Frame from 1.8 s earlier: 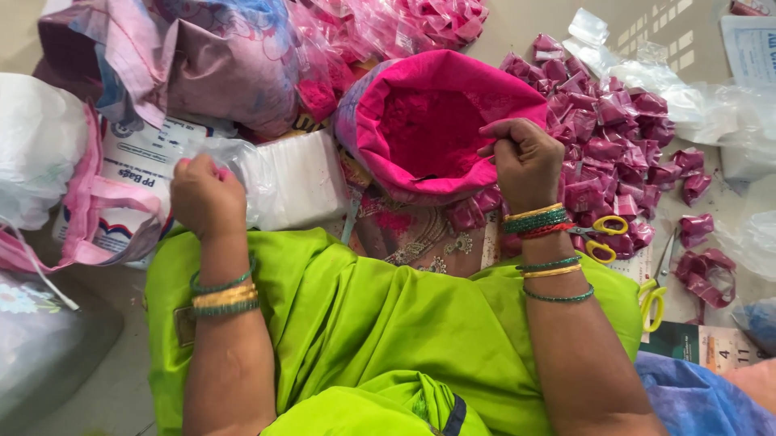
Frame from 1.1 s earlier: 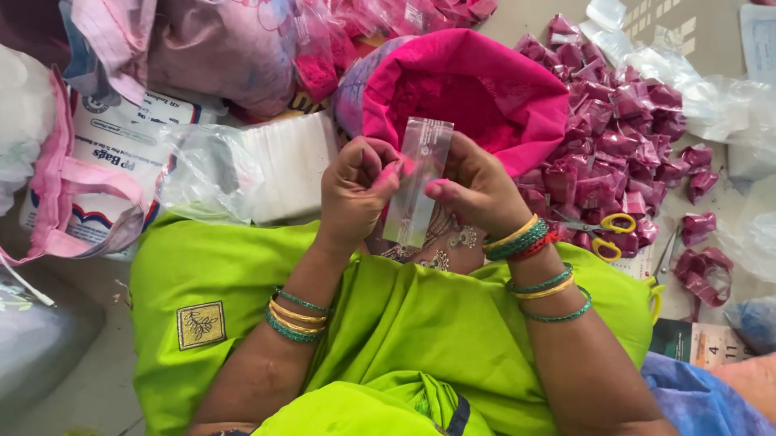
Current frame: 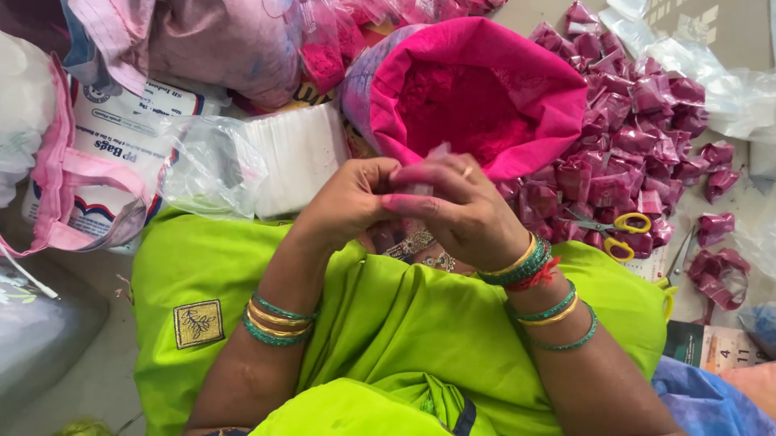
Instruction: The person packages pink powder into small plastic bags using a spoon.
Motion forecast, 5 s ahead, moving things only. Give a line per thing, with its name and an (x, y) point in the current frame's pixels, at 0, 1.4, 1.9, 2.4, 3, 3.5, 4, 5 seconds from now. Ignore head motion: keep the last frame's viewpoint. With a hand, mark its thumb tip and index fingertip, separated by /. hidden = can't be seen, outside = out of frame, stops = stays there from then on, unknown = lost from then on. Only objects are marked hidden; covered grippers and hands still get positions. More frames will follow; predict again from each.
small clear plastic bag: (427, 173) (417, 224) (410, 200) (416, 196) (420, 200) (423, 189) (411, 179) (390, 143)
left hand: (412, 195)/(402, 194) (393, 236)/(427, 176) (415, 215)/(422, 177) (404, 208)/(416, 173) (402, 211)/(420, 176) (399, 202)/(418, 170) (415, 202)/(416, 146) (400, 173)/(380, 113)
right hand: (418, 213)/(389, 202) (417, 251)/(387, 231) (436, 221)/(416, 202) (448, 209)/(446, 196) (453, 218)/(442, 203) (479, 193)/(482, 179) (449, 210)/(441, 184) (501, 112)/(524, 115)

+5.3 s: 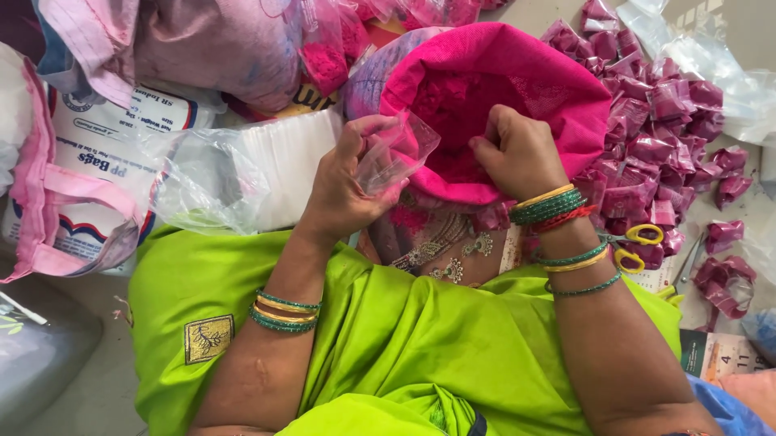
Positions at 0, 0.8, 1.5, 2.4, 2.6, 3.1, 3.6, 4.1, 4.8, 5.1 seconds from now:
metal spoon: hidden (476, 128) (495, 126) (504, 122) (495, 128) (473, 140) (478, 126) (499, 109) (432, 159) (446, 130)
right hand: (475, 141)/(498, 140) (530, 111)/(546, 118) (563, 102)/(580, 107) (553, 96)/(571, 116) (483, 130)/(506, 133) (484, 127)/(502, 129) (526, 110)/(543, 117) (575, 94)/(591, 103) (456, 160)/(476, 168) (506, 138)/(513, 153)

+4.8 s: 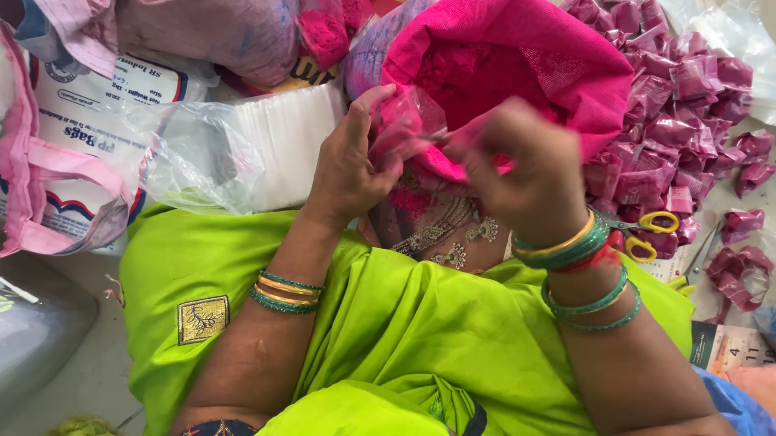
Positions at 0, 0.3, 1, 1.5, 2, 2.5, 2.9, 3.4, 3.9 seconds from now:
small clear plastic bag: (406, 127) (395, 130) (399, 131) (398, 133) (398, 129) (396, 129) (397, 128) (387, 137) (384, 133)
metal spoon: (439, 139) (455, 107) (475, 114) (484, 117) (502, 96) (507, 90) (471, 108) (442, 131) hidden
right hand: (464, 141)/(487, 150) (522, 116)/(528, 133) (478, 121)/(496, 126) (530, 101)/(551, 105) (577, 77)/(594, 85) (588, 73)/(603, 83) (531, 85)/(556, 99) (463, 150)/(480, 161) (485, 113)/(505, 112)

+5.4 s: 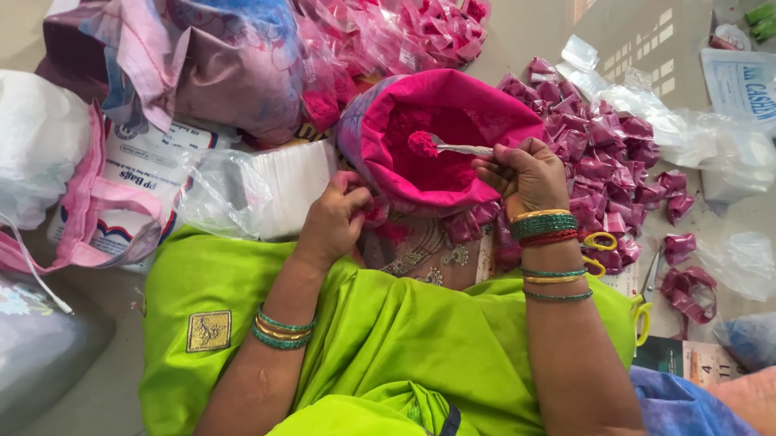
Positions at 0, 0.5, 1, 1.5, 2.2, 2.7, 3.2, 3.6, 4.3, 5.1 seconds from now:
small clear plastic bag: (370, 206) (361, 203) (362, 205) (362, 207) (360, 205) (352, 190) (360, 186) (362, 195) (365, 177) (359, 164)
metal spoon: (456, 148) (441, 162) (405, 187) (375, 205) (420, 177) (445, 161) (441, 153) (400, 177) (423, 173) (442, 170)
left hand: (363, 212)/(370, 196) (356, 206)/(354, 190) (355, 208)/(353, 188) (354, 213)/(354, 193) (354, 212)/(354, 189) (322, 191)/(322, 171) (360, 199)/(362, 174) (356, 201)/(355, 178) (358, 186)/(351, 161) (348, 155)/(341, 135)
right hand: (504, 147)/(516, 152) (492, 154)/(504, 157) (443, 168)/(459, 172) (394, 226)/(398, 219) (435, 173)/(447, 168) (475, 150)/(490, 153) (488, 143)/(499, 147) (431, 171)/(444, 178) (477, 158)/(491, 162) (470, 155)/(484, 159)

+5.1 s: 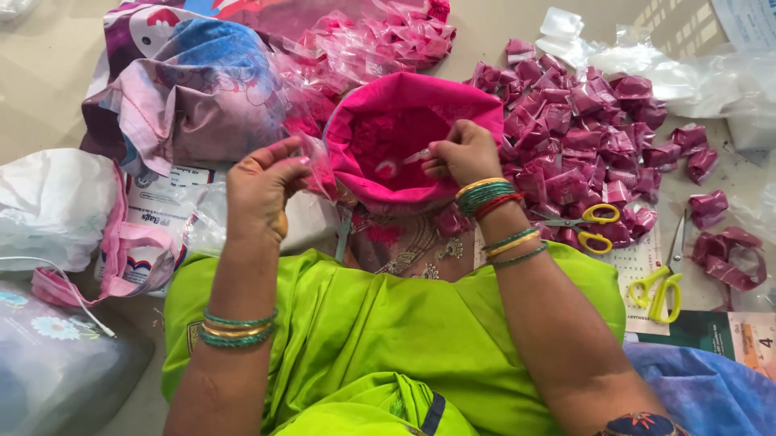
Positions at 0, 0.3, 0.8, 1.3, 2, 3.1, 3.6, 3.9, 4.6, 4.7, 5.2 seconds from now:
small clear plastic bag: (316, 167) (334, 184) (343, 186) (337, 176) (376, 199) (365, 200) (343, 141) hidden hidden hidden hidden
metal spoon: (409, 160) (397, 149) (344, 186) hidden hidden hidden hidden hidden hidden hidden hidden
left hand: (303, 160)/(296, 144) (341, 187)/(327, 166) (336, 193)/(329, 171) (332, 180)/(323, 160) (378, 234)/(355, 154) (390, 228)/(372, 185) (357, 179)/(308, 126) (247, 144)/(217, 121) (233, 207)/(244, 206) (237, 218)/(248, 218) (264, 226)/(255, 230)
right hand: (434, 141)/(448, 142) (439, 130)/(456, 131) (361, 205)/(364, 203) (406, 177)/(422, 152) (406, 185)/(399, 177) (382, 210)/(372, 169) (364, 145)/(364, 141) unknown

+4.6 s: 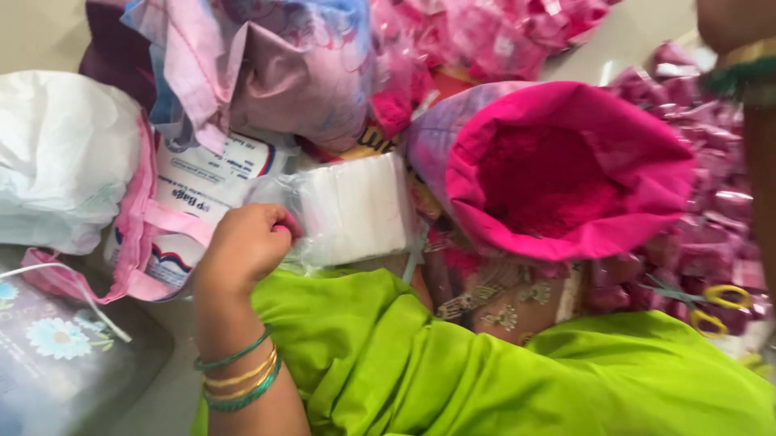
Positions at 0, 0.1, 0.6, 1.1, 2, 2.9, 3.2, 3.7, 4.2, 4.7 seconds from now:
small clear plastic bag: hidden hidden hidden hidden (301, 217) (501, 218) (447, 189) (457, 310) (446, 305) (454, 313)
left hand: (282, 229)/(295, 228) (280, 235)/(291, 234) (290, 223)/(278, 224) (289, 219)/(282, 215) (331, 249)/(315, 257) (457, 285)/(461, 265) (391, 233)/(394, 243) (452, 326)/(445, 279) (440, 284)/(422, 252) (454, 304)/(438, 272)
right hand: (704, 11)/(691, 1) (710, 57)/(694, 43) (495, 308)/(483, 293) (473, 322)/(461, 307) (493, 298)/(484, 276) (487, 262)/(509, 228) (541, 244)/(566, 229) (471, 335)/(452, 316) (468, 365)/(462, 344) (461, 332)/(455, 314)

